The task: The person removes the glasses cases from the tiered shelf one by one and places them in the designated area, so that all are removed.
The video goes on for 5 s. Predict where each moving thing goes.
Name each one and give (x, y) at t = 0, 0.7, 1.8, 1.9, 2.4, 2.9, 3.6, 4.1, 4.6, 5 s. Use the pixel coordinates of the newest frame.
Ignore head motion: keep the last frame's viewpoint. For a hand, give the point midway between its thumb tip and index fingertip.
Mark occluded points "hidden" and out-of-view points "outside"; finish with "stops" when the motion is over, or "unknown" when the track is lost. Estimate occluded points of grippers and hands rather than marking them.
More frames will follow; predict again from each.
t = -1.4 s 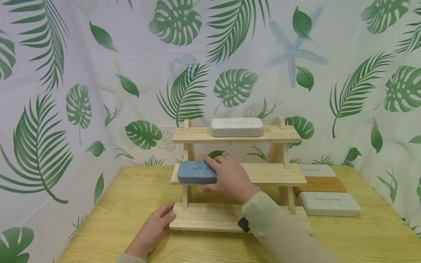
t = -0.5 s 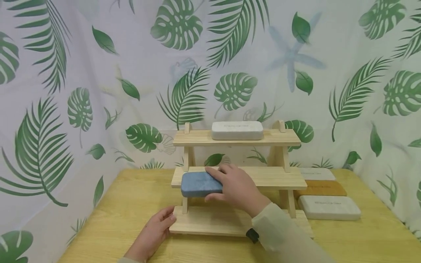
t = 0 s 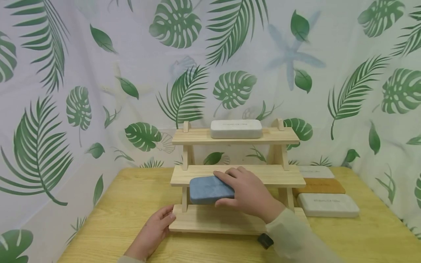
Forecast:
blue glasses case: (218, 188) (236, 190) (267, 195) (271, 196) (297, 200) (325, 204) (334, 219) (333, 221) stops
right hand: (221, 185) (237, 185) (266, 192) (270, 192) (295, 196) (321, 201) (329, 214) stops

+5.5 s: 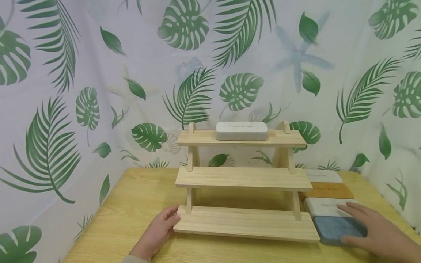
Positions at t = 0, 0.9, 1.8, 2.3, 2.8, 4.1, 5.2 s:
right hand: (333, 213) (314, 179) (294, 158) (277, 144) (264, 133) (243, 134) (244, 138)

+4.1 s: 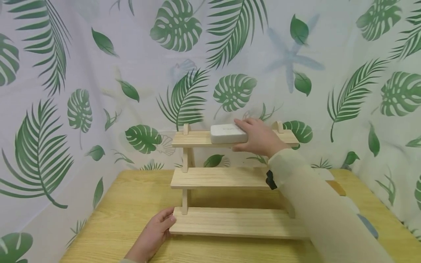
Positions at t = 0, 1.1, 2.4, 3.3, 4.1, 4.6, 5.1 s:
white glasses case: (236, 133) (237, 139) (243, 151) (257, 163) (286, 173) (301, 187) (317, 197)
right hand: (238, 134) (239, 138) (244, 150) (256, 161) (281, 171) (295, 184) (307, 193)

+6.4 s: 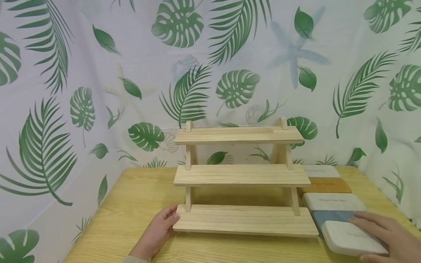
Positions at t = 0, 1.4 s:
white glasses case: (359, 238) (359, 250)
right hand: (345, 228) (346, 238)

